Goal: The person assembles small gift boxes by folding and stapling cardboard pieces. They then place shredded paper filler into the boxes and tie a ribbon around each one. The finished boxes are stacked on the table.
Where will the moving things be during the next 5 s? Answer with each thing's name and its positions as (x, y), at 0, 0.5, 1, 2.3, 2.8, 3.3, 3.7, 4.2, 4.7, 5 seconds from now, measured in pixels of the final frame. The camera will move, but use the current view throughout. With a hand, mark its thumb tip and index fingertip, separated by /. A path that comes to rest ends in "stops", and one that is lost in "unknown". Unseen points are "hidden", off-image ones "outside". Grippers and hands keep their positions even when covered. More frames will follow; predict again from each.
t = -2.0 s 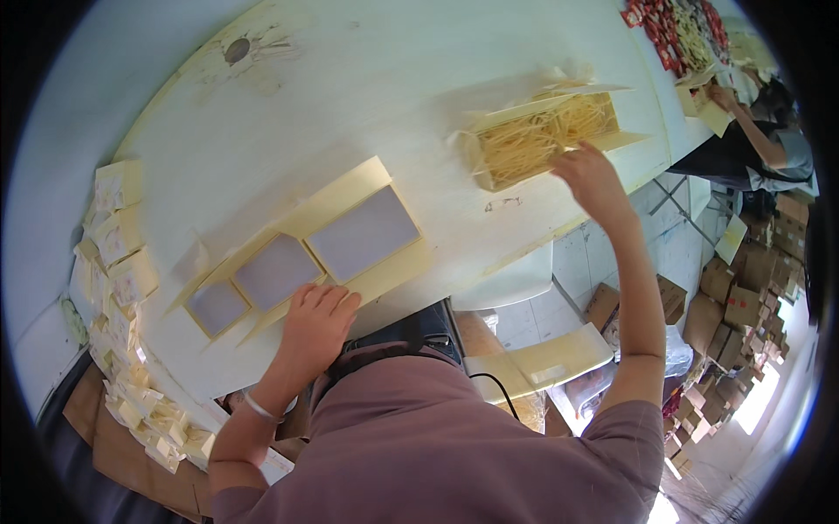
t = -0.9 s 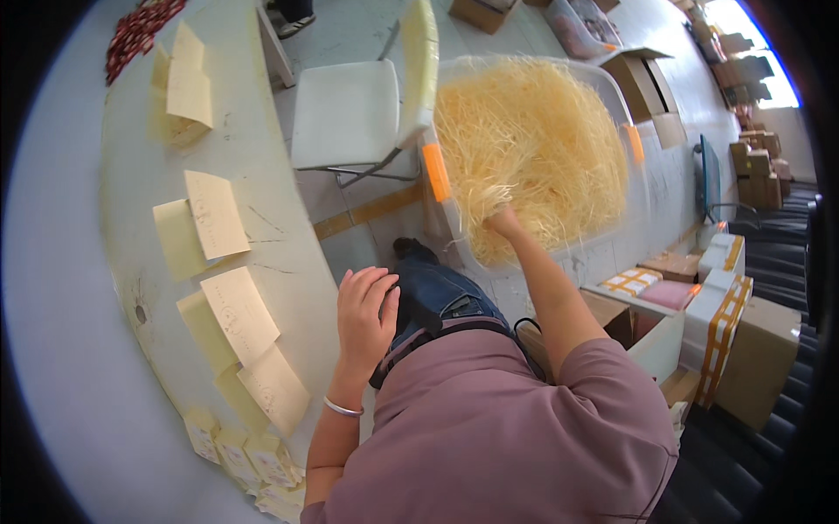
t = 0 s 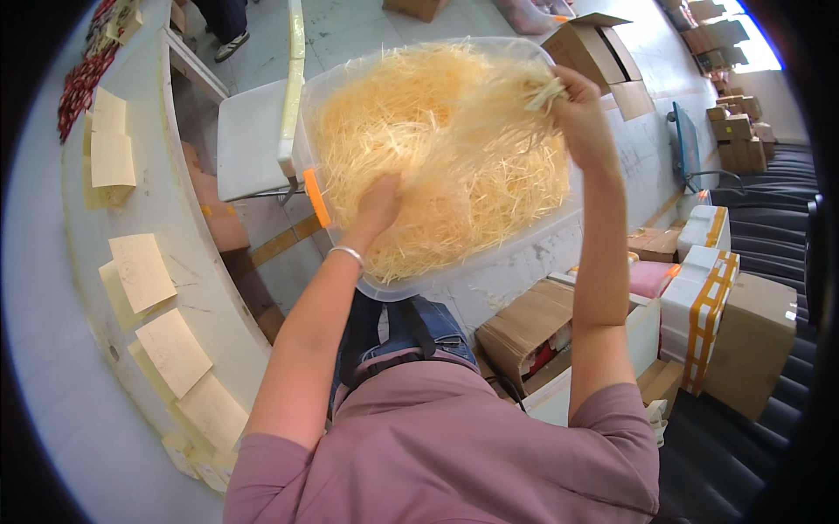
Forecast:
pale yellow gift box: (135, 276) (135, 276) (135, 276) (135, 276) (135, 276) (135, 276) (135, 276) (135, 276) (156, 262) (161, 262)
bunch of shredded paper filler: (524, 100) (481, 92) (498, 82) (103, 293) (153, 276) (171, 265) (166, 257) (142, 261) (155, 261) (154, 253)
left hand: (409, 200)/(404, 175) (482, 122)/(473, 86) (469, 168)/(417, 103) (108, 311)/(105, 317) (142, 295)/(149, 287) (186, 276)/(187, 271) (179, 269)/(183, 267) (150, 271)/(156, 274) (178, 277)/(183, 291) (164, 262)/(167, 263)
right hand: (529, 97)/(517, 82) (484, 83)/(470, 83) (504, 83)/(500, 70) (102, 277)/(103, 278) (159, 256)/(161, 255) (178, 246)/(181, 248) (158, 242)/(160, 244) (138, 248)/(142, 251) (144, 239)/(141, 248) (150, 242)/(149, 248)

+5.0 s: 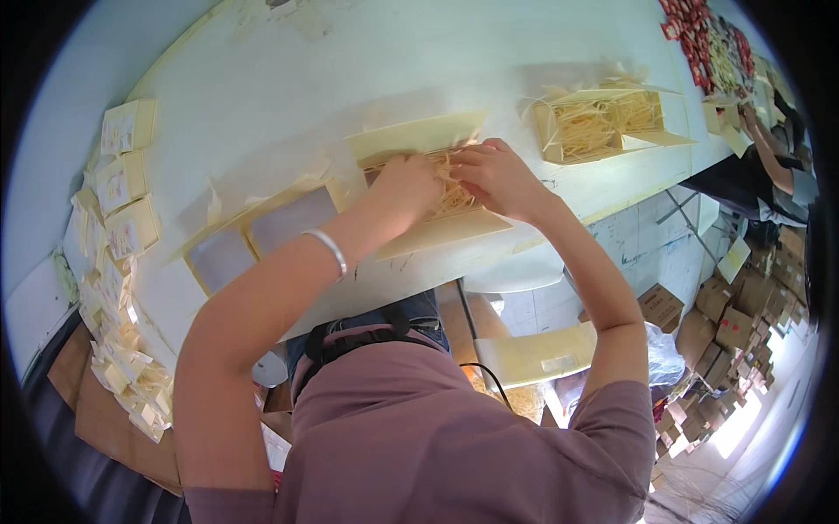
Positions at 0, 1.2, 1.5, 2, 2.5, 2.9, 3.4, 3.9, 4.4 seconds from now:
pale yellow gift box: (426, 181) (469, 163) (506, 144) (505, 143) (505, 143) (505, 143) (505, 143) (515, 141) (575, 114)
bunch of shredded paper filler: (443, 182) (481, 164) (504, 144) (487, 149) (488, 149) (502, 143) (489, 151) (522, 143) (565, 122)
left hand: (427, 200)/(423, 192) (458, 177)/(458, 165) (465, 135)/(477, 123) (466, 149)/(437, 113) (471, 169)/(456, 170) (483, 174)/(486, 169) (463, 155)/(450, 141) (493, 189)/(488, 173) (276, 300)/(272, 274)
right hand: (463, 189)/(455, 182) (535, 205)/(530, 205) (560, 179)/(556, 172) (492, 158)/(478, 139) (504, 161)/(489, 144) (529, 156)/(516, 140) (497, 164)/(487, 148) (544, 197)/(537, 187) (600, 184)/(614, 156)

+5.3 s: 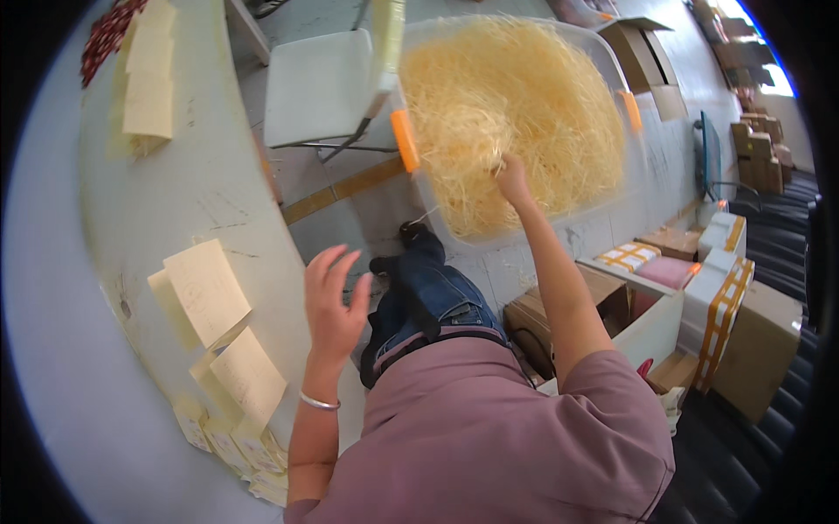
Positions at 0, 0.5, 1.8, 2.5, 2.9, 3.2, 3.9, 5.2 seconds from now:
bunch of shredded paper filler: (485, 151) (569, 114) (447, 42) (120, 417) (186, 290) (221, 278) (226, 280) (214, 291)
left hand: (367, 277)/(357, 251) (505, 144)/(510, 122) (423, 51)/(408, 20) (127, 429)/(122, 437) (194, 310)/(188, 305) (210, 290)/(214, 284) (241, 296)/(243, 288) (206, 317)/(212, 309)
right hand: (492, 169)/(494, 156) (591, 103)/(584, 85) (472, 56)/(436, 15) (117, 400)/(115, 400) (187, 274)/(190, 279) (222, 267)/(226, 271) (228, 269)/(232, 272) (228, 274)/(233, 266)

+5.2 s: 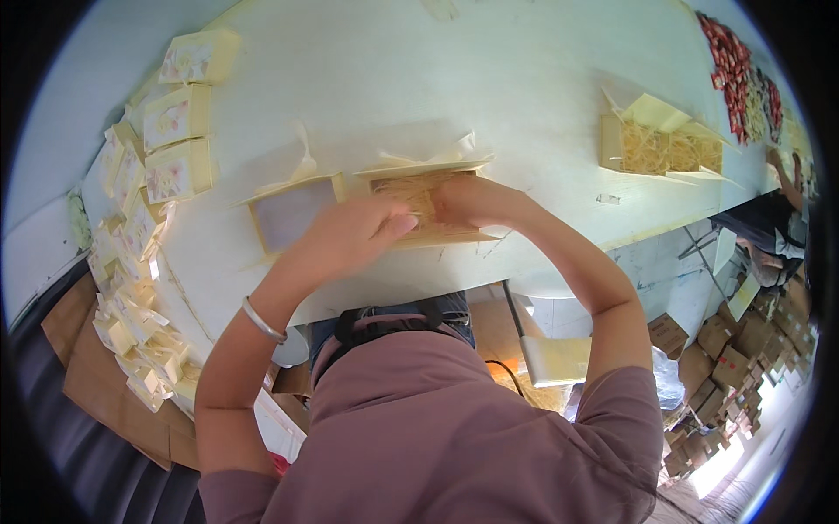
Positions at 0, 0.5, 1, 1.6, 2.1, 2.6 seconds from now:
pale yellow gift box: (637, 145) (637, 145) (637, 145) (637, 145) (654, 142) (674, 167)
pale yellow gift box: (423, 204) (420, 204) (431, 205) (518, 175) (602, 143) (619, 178)
pale yellow gift box: (294, 214) (294, 214) (294, 214) (294, 214) (294, 214) (340, 212)
pale yellow gift box: (683, 151) (683, 151) (683, 151) (683, 151) (695, 151) (712, 190)
pale yellow gift box: (711, 156) (711, 156) (711, 156) (711, 156) (726, 161) (734, 208)
bunch of shredded paper filler: (419, 203) (430, 204) (428, 205) (509, 176) (594, 138) hidden
left hand: (400, 227)/(402, 214) (392, 222)/(397, 216) (389, 270)/(414, 250) (482, 225)/(506, 206) (425, 252)/(440, 194) (319, 260)/(327, 247)
right hand: (433, 219)/(437, 213) (496, 184)/(487, 179) (520, 202)/(521, 209) (545, 209)/(542, 183) (636, 178)/(631, 169) (577, 370)/(599, 375)

